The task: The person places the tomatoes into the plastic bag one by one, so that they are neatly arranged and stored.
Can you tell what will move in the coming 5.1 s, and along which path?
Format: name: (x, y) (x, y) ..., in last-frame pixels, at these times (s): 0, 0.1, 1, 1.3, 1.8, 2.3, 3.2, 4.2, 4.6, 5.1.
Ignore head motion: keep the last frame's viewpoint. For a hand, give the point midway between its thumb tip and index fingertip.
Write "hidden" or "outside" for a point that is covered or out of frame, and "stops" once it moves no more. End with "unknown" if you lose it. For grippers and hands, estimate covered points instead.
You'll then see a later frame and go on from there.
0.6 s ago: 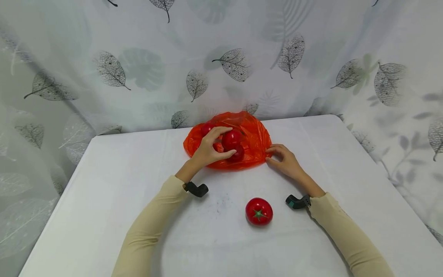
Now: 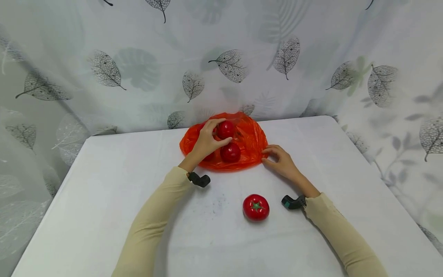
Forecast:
left hand: (230, 129) (230, 128) (233, 129) (234, 129) (234, 128) (233, 134) (240, 143) (258, 192) (260, 208) (260, 213)

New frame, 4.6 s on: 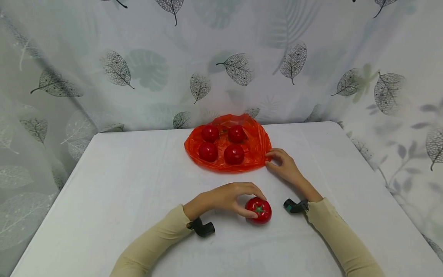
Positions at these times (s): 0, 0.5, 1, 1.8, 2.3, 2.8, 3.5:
red tomato with green stem: (258, 210) (259, 212) (258, 209) (258, 168) (259, 155) (254, 146) (252, 144)
left hand: (262, 210) (262, 215) (262, 213) (262, 171) (264, 155) (260, 146) (258, 145)

